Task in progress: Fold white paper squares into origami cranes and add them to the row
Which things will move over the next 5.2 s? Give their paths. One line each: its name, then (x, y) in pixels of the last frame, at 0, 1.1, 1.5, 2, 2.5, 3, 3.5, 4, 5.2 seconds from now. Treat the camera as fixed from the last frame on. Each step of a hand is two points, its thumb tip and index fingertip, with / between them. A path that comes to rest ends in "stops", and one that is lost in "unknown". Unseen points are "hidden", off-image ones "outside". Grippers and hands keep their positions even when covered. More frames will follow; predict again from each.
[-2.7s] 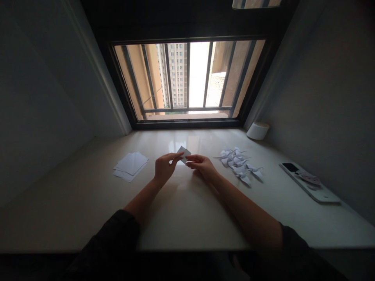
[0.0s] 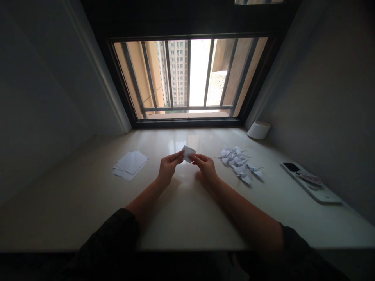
left hand: (184, 157)/(183, 151) (185, 157)/(183, 152) (186, 158)/(184, 151) (186, 159)/(186, 160) (190, 161)/(192, 161) (187, 158)/(189, 160) (187, 158)/(189, 161) (186, 157)/(188, 161) (181, 159)/(183, 158)
right hand: (191, 156)/(190, 156) (190, 158)/(191, 154) (190, 158)/(192, 155) (191, 157)/(200, 158) (194, 154)/(205, 158) (193, 154)/(196, 150) (191, 158)/(192, 151) stops

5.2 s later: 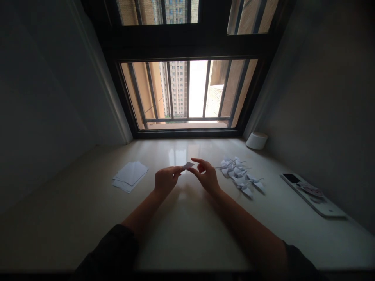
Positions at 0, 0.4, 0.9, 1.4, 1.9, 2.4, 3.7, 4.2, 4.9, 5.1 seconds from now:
left hand: (182, 170)/(184, 169) (185, 170)/(182, 159) (184, 169)/(184, 165) (183, 168)/(184, 165) (184, 168)/(184, 164) (184, 167)/(184, 163) (184, 168)/(183, 163) (185, 170)/(182, 164) (186, 170)/(184, 165) (187, 171)/(185, 166)
right hand: (190, 169)/(192, 160) (190, 169)/(189, 166) (190, 171)/(189, 166) (190, 169)/(189, 166) (190, 168)/(189, 165) (191, 166)/(190, 165) (191, 166)/(195, 166) stops

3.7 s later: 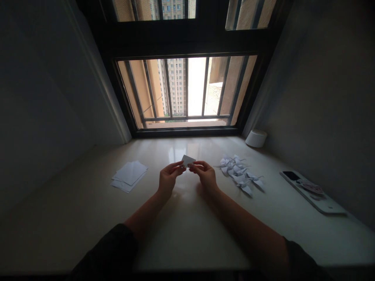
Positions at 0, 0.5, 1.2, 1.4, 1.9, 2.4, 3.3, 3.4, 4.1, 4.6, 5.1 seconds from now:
partly folded white paper: (188, 161) (187, 163) (188, 162) (188, 163) (186, 163) (191, 169) (181, 165) (183, 164) stops
left hand: (184, 167)/(183, 162) (185, 169)/(181, 163) (186, 169)/(184, 164) (186, 170)/(185, 165) (185, 169)/(183, 165) (189, 170)/(189, 170) (180, 163)/(181, 165) (180, 163)/(178, 158) (183, 166)/(183, 163) (184, 166)/(183, 165) (182, 165)/(180, 165)
right hand: (191, 165)/(194, 164) (191, 167)/(197, 168) (190, 169)/(196, 165) (190, 169)/(196, 166) (192, 166)/(197, 165) (196, 164)/(196, 161) (187, 171)/(185, 165) (188, 169)/(187, 164) stops

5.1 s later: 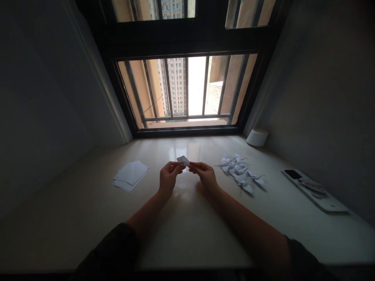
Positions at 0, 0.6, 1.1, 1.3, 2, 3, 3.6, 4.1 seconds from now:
partly folded white paper: (183, 161) (183, 161) (183, 162) (182, 162) (184, 165) (185, 169) stops
left hand: (183, 165)/(181, 165) (182, 164)/(180, 165) (184, 167)/(176, 165) (184, 168)/(175, 164) (184, 166)/(180, 161) (185, 166)/(186, 168) (186, 166)/(186, 168) (188, 168)/(188, 170)
right hand: (190, 166)/(190, 164) (189, 167)/(190, 164) (190, 168)/(190, 164) (189, 169)/(189, 164) (190, 167)/(190, 163) (191, 167)/(189, 170) (193, 163)/(190, 172) (189, 168)/(189, 169)

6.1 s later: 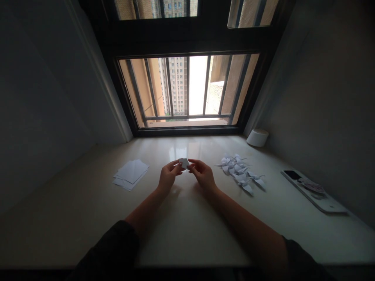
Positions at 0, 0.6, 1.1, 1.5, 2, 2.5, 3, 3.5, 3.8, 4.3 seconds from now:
partly folded white paper: (184, 163) (184, 165) (185, 167) (186, 167) (183, 166) (184, 162) (183, 163) (190, 169) (190, 172) (186, 170)
left hand: (183, 163)/(183, 160) (183, 164)/(186, 165) (184, 164)/(186, 166) (183, 163)/(185, 165) (181, 163)/(181, 162) (183, 163)/(181, 155) (186, 166)/(184, 156) (190, 172)/(190, 164) (193, 177)/(192, 169) (190, 174)/(190, 166)

